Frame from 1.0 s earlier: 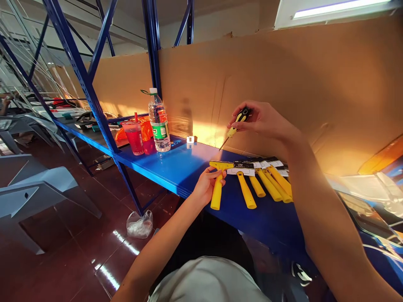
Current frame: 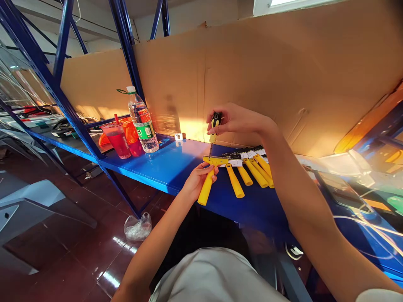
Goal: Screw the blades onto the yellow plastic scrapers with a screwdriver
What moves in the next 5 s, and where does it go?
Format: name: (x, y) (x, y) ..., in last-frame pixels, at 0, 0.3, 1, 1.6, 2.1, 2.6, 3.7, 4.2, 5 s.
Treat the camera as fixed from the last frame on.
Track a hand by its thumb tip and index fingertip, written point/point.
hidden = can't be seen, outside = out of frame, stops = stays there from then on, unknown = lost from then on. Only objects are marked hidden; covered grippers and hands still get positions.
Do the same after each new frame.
right hand: (209, 136)/(209, 127) (209, 137)/(209, 127) (208, 138)/(209, 131) (209, 140)/(212, 133) (216, 140)/(213, 132) (214, 139)/(214, 130) (213, 140)/(214, 126) (207, 138)/(210, 130) (212, 139)/(211, 130)

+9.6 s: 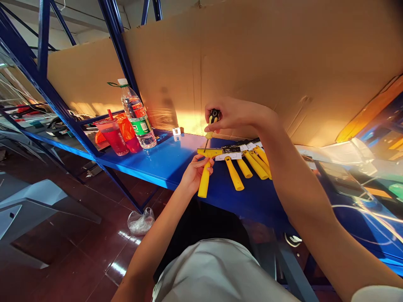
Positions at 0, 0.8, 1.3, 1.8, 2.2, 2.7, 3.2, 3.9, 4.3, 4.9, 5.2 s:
right hand: (207, 131)/(212, 124) (203, 135)/(212, 128) (208, 132)/(215, 126) (207, 136)/(210, 126) (203, 135)/(215, 126) (205, 132)/(217, 126) (203, 131)/(220, 128) (207, 133)/(220, 129) unknown

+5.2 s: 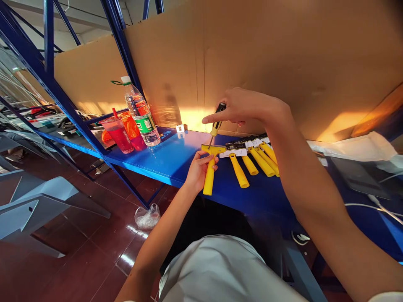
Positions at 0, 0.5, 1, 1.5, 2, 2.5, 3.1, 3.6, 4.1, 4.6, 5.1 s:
black and yellow screwdriver: (216, 126) (235, 84) (245, 74) (257, 75) (250, 90) (266, 78) (268, 78) (265, 81) (261, 81) (262, 72) (243, 90)
yellow plastic scraper: (210, 169) (209, 165) (211, 168) (210, 164) (219, 126) (232, 113) (236, 114) (234, 116) (232, 115) (224, 109) (216, 126)
black and white card sleeve: (167, 134) (167, 134) (167, 134) (167, 134) (167, 134) (172, 137) (177, 137) (181, 141) (182, 144) (212, 150) (213, 157)
left hand: (216, 156)/(206, 153) (211, 153)/(203, 150) (214, 158)/(209, 149) (213, 151)/(206, 149) (217, 111)/(211, 111) (178, 135)/(173, 132) (180, 139)/(176, 139) (186, 147)/(185, 140) (185, 140)/(185, 141) (215, 156)/(214, 147) (208, 146)/(213, 155)
right hand: (205, 124)/(226, 121) (230, 75)/(258, 88) (241, 66)/(261, 77) (241, 75)/(252, 79) (232, 112)/(246, 104) (244, 102)/(260, 94) (247, 102)/(263, 94) (243, 102)/(259, 96) (240, 98)/(254, 95) (237, 90)/(254, 84) (221, 108)/(238, 101)

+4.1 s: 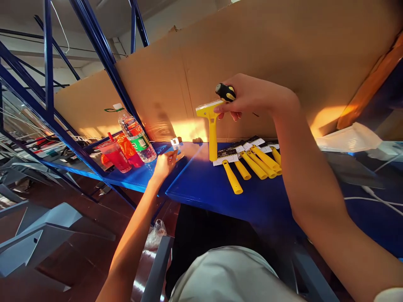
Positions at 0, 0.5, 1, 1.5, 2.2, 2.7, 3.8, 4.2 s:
black and yellow screwdriver: (231, 96) (228, 91) (217, 106) (213, 113) (209, 121) (209, 120) (195, 131) (206, 115)
yellow plastic scraper: (212, 128) (203, 125) (198, 140) (195, 149) (191, 160) (190, 162) (192, 187) (195, 165)
black and white card sleeve: (177, 157) (203, 161) (205, 167) (199, 165) (191, 152) (192, 154) (186, 160) (191, 139)
left hand: (179, 154)/(179, 154) (206, 166)/(206, 157) (198, 157)/(205, 165) (191, 154)/(201, 157) (197, 160)/(201, 159) (197, 159)/(202, 162) (197, 162)/(187, 183) (188, 152)/(201, 154)
right hand: (216, 113)/(228, 109) (211, 107)/(224, 101) (201, 124)/(215, 116) unknown

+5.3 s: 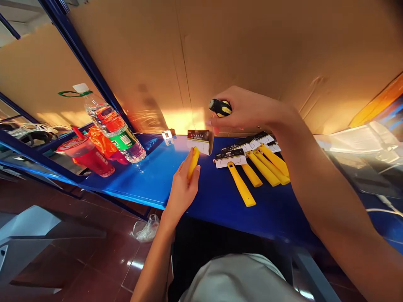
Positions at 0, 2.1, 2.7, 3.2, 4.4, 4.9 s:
black and yellow screwdriver: (224, 109) hidden hidden (326, 87) (306, 79) (391, 155)
yellow plastic scraper: (194, 159) (227, 209) (237, 208) stops
black and white card sleeve: (199, 141) (225, 177) stops
red drink cup with straw: (90, 157) (90, 157) (90, 157) (90, 157) (85, 160) (82, 184)
left hand: (202, 167)/(197, 152) (217, 178)/(213, 171) (197, 174)/(199, 174) (201, 177)/(201, 177) (102, 149)/(78, 155) (110, 181)/(92, 176)

